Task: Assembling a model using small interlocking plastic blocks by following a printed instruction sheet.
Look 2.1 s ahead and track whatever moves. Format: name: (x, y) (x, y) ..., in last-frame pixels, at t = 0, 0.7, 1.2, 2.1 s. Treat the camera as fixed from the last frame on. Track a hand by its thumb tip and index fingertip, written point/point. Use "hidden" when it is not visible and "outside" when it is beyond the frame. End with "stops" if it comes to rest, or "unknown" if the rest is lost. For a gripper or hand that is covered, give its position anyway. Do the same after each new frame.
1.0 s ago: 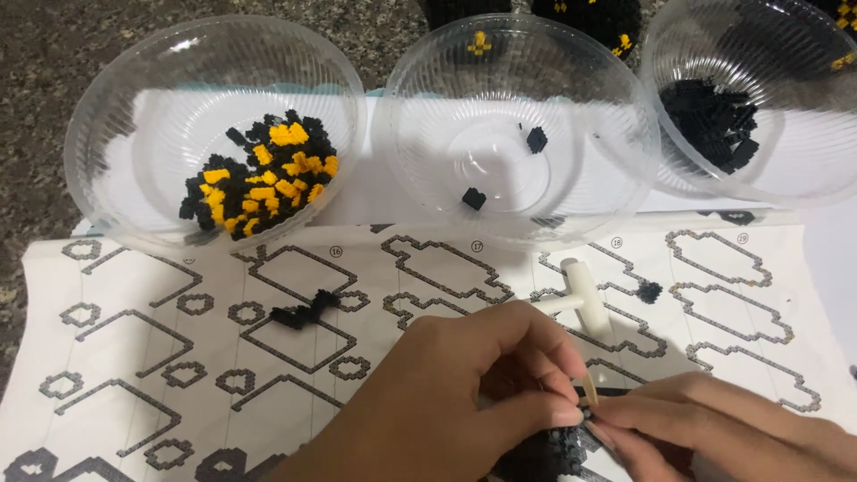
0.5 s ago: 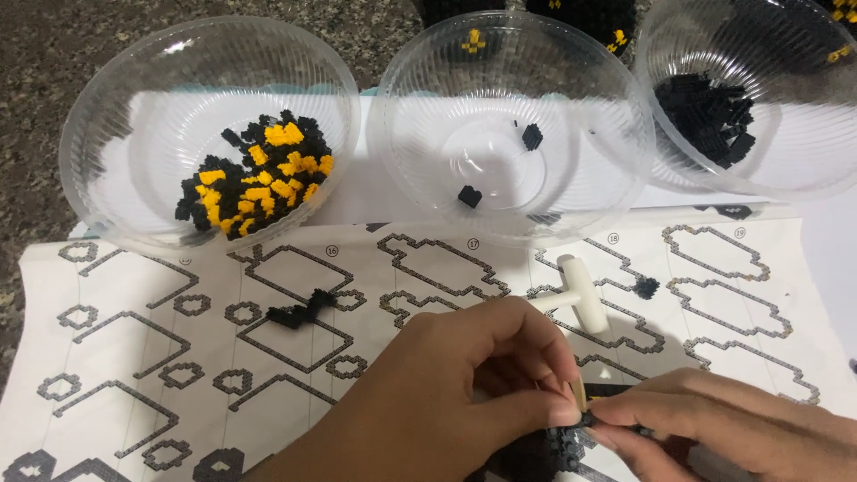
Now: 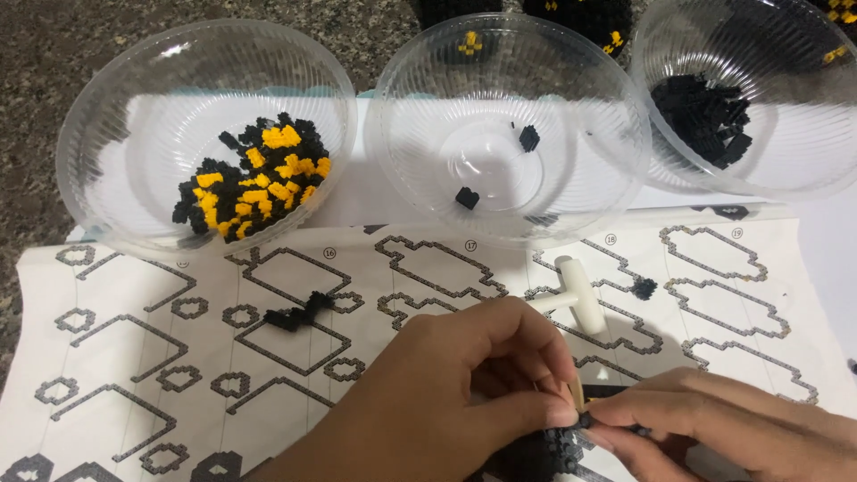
small beige stick tool: (576, 392) (575, 392) (581, 412) (603, 472)
left hand: (569, 411)/(564, 388) (559, 415)/(568, 388) (558, 420)/(555, 404) (582, 424)/(559, 392)
right hand: (576, 425)/(576, 412) (579, 430)/(588, 409) (586, 431)/(578, 419) (621, 455)/(599, 461)

